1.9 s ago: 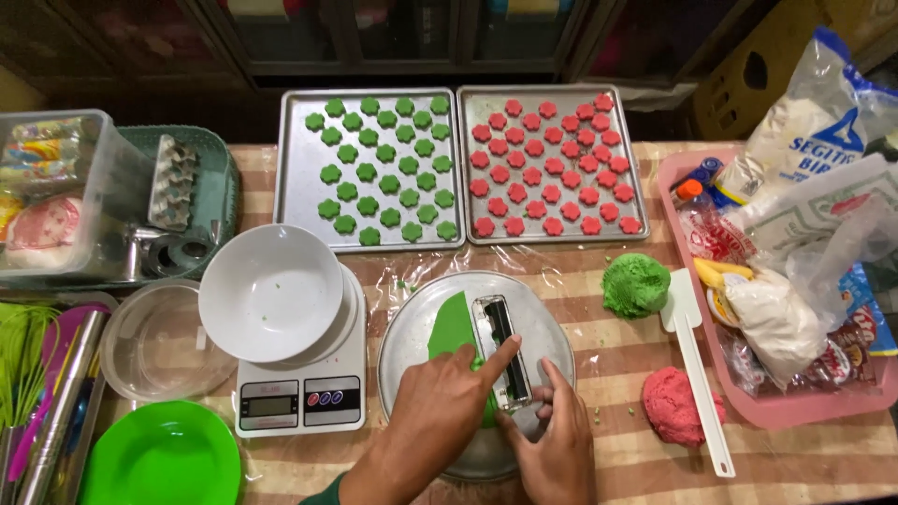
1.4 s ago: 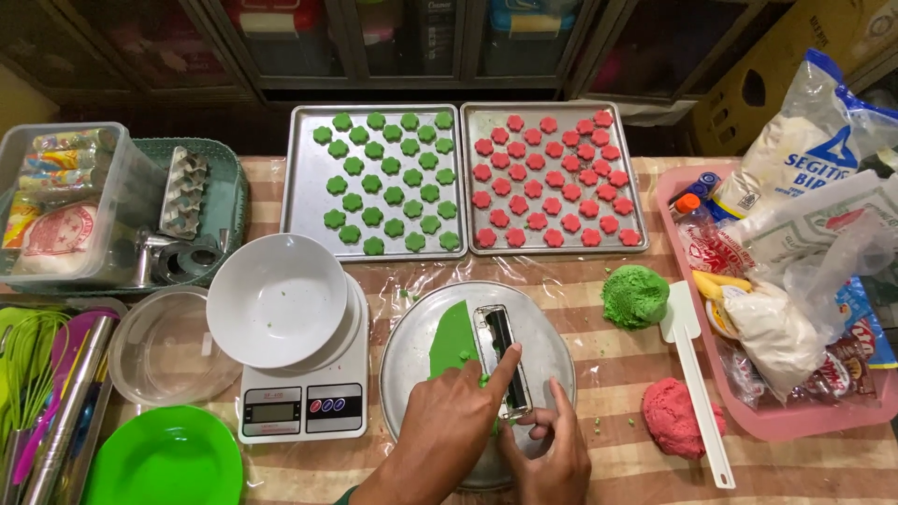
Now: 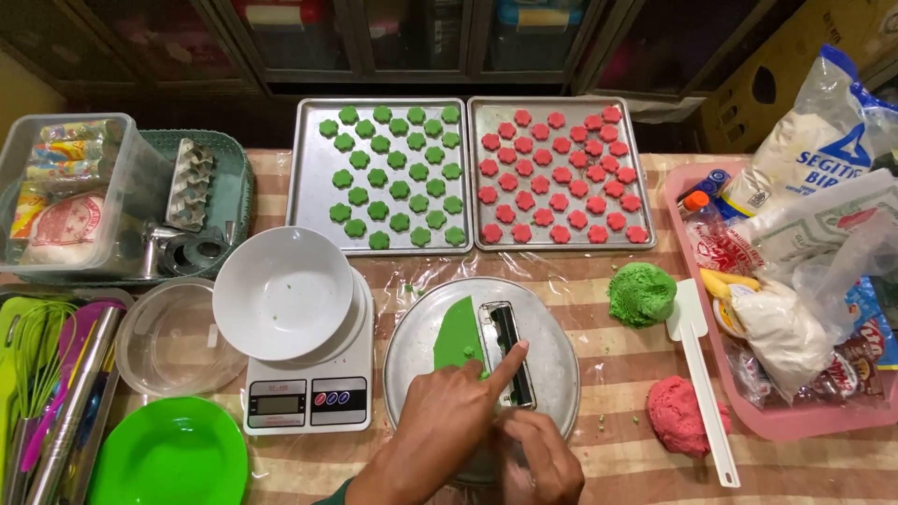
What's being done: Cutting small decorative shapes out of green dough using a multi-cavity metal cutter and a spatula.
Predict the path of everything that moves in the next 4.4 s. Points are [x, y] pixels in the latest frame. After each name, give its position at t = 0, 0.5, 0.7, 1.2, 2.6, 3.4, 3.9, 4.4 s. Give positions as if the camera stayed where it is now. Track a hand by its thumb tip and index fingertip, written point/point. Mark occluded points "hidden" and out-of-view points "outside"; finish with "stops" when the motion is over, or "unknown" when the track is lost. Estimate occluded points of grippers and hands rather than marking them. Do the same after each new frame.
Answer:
small lump of green dough scraps: hidden [491, 407] [475, 382] [429, 339] [499, 393] [595, 488] [607, 423] [596, 418]
left hand: [488, 403]/[520, 345] [491, 408]/[479, 406] [468, 389]/[468, 380] [428, 346]/[441, 332] [525, 410]/[510, 423] [504, 460]/[484, 436] [493, 439]/[486, 430] [511, 409]/[496, 407]
right hand: [490, 420]/[496, 422] [499, 409]/[499, 407] [527, 371]/[540, 347] [505, 363]/[514, 341] [531, 385]/[470, 367] [634, 390]/[598, 468] [603, 388]/[603, 369] [593, 381]/[585, 378]

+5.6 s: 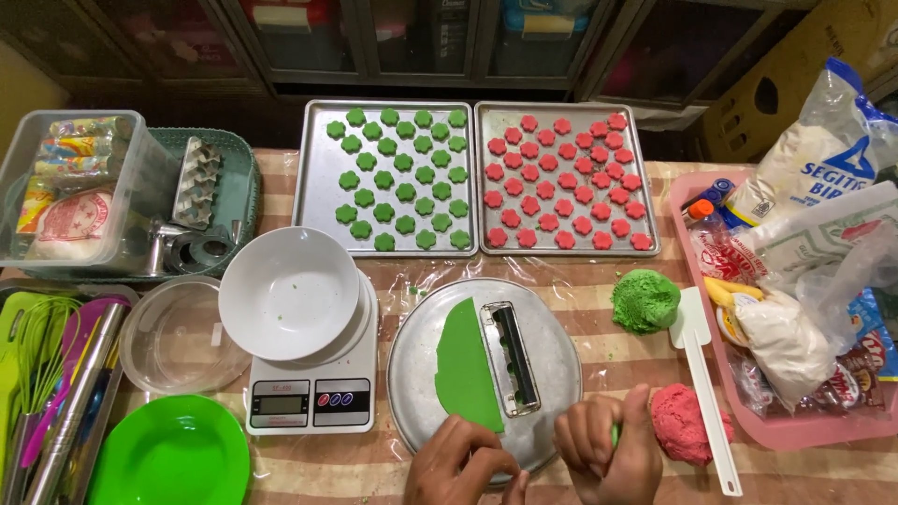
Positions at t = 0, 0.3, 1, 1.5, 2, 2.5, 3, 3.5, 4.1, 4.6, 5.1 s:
small lump of green dough scraps: [613, 435] [596, 392] [587, 343] [581, 311] [546, 327] [534, 324] [541, 320] stops
left hand: [522, 460]/[506, 471] [492, 448]/[479, 450] [458, 423]/[450, 432] [432, 377]/[426, 342] [441, 380]/[426, 356] stops
right hand: [645, 387]/[603, 462] [617, 376]/[600, 330] [673, 347]/[644, 345] [561, 308]/[571, 282] [527, 312]/[521, 307] [539, 315]/[541, 315] [550, 303]/[552, 297] [497, 343]/[513, 303] [496, 343]/[514, 303] [491, 331]/[508, 295] [498, 339]/[512, 303]

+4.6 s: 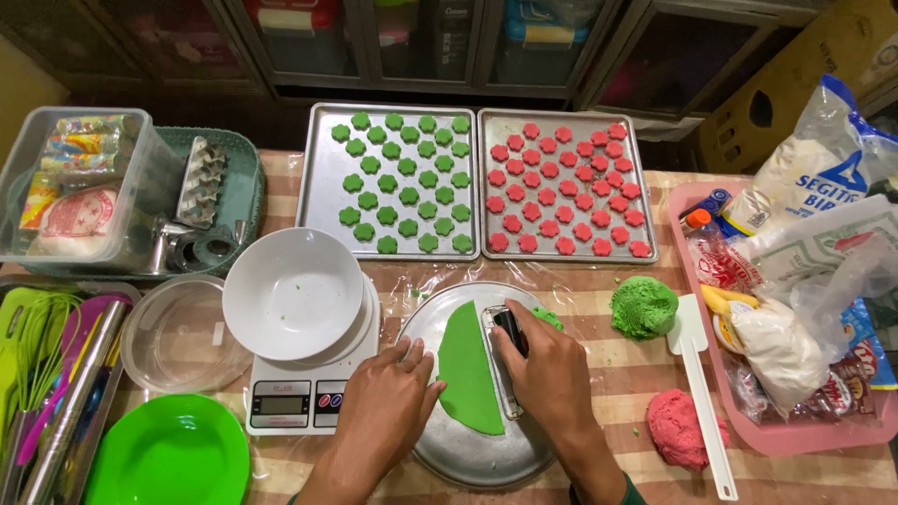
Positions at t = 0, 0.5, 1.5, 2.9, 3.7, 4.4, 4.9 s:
multi-cavity metal cutter with black handle: [509, 358] [513, 359] [523, 355] hidden [623, 378] stops
green flower-shaped dough cutout: hidden hidden hidden [504, 315] [493, 309] [417, 267] [337, 158]
left hand: [441, 386]/[426, 362] [441, 386]/[427, 361] [440, 386]/[428, 360] [441, 386]/[427, 359] [450, 371]/[445, 343] [415, 274]/[417, 269] [332, 158]/[334, 158]
right hand: [495, 334]/[511, 298] [501, 341]/[515, 307] [521, 329]/[534, 286] [532, 324]/[531, 285] [490, 321]/[484, 307] [496, 334]/[498, 325] [500, 325]/[497, 316]

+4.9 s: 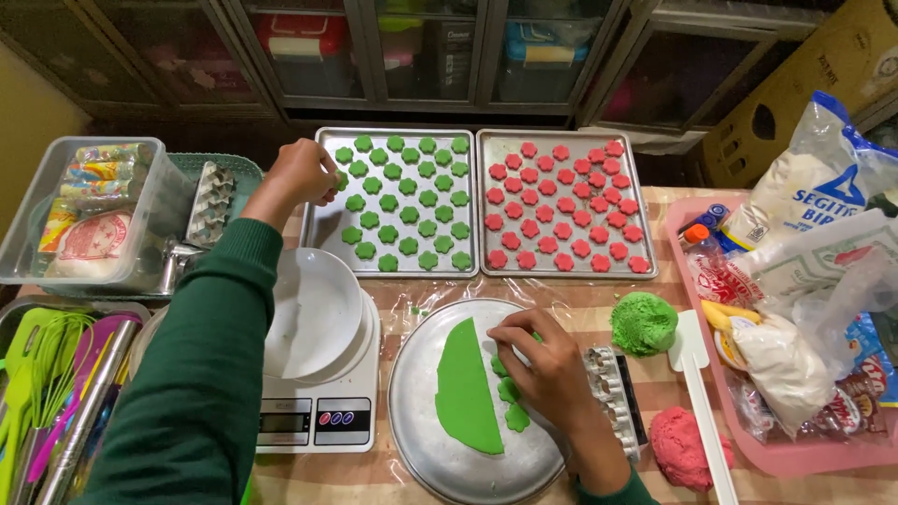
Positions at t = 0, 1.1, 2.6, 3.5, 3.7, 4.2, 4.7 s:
green flower-shaped dough cutout: [500, 366] [500, 366] [500, 366] [498, 362] [498, 361] [502, 359] [465, 337]
left hand: [335, 180]/[336, 181] [353, 190]/[339, 183] [480, 400]/[455, 384] [447, 448]/[430, 376] [445, 448]/[429, 375] [442, 446]/[428, 376] [474, 364]/[467, 327]
right hand: [496, 342]/[493, 333] [499, 341]/[495, 330] [501, 372]/[495, 342] [497, 373]/[487, 351] [497, 375]/[487, 354] [505, 370]/[501, 360] [474, 354]/[477, 323]

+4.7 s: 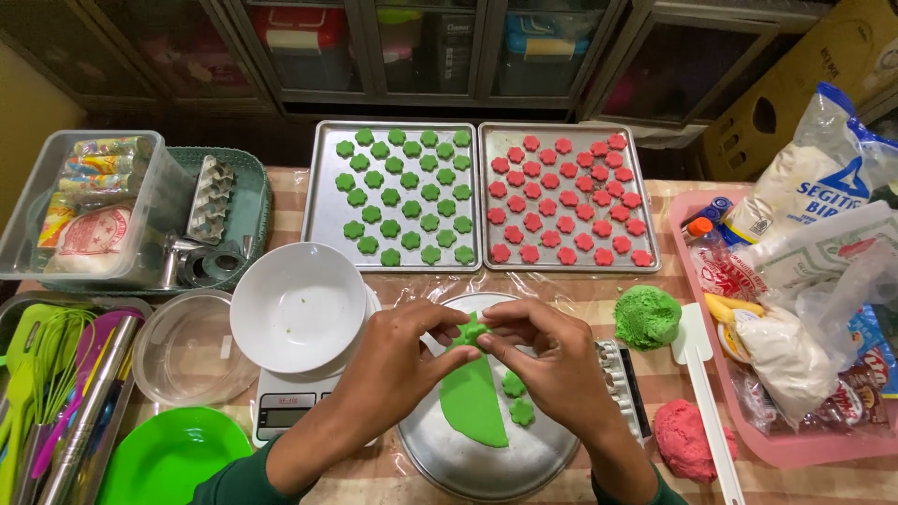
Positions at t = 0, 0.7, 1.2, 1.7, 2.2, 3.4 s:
green flower-shaped dough cutout: [470, 331] [329, 159] stops
left hand: [478, 358]/[471, 321] [333, 161]/[328, 153] [323, 160]/[329, 162] [308, 164]/[326, 146] [351, 153]/[374, 151] [443, 452]/[423, 398]
right hand: [478, 348]/[481, 317] [505, 333]/[501, 323] [507, 334]/[501, 320] [505, 335]/[501, 320] [523, 341]/[520, 324] [501, 402]/[507, 390]

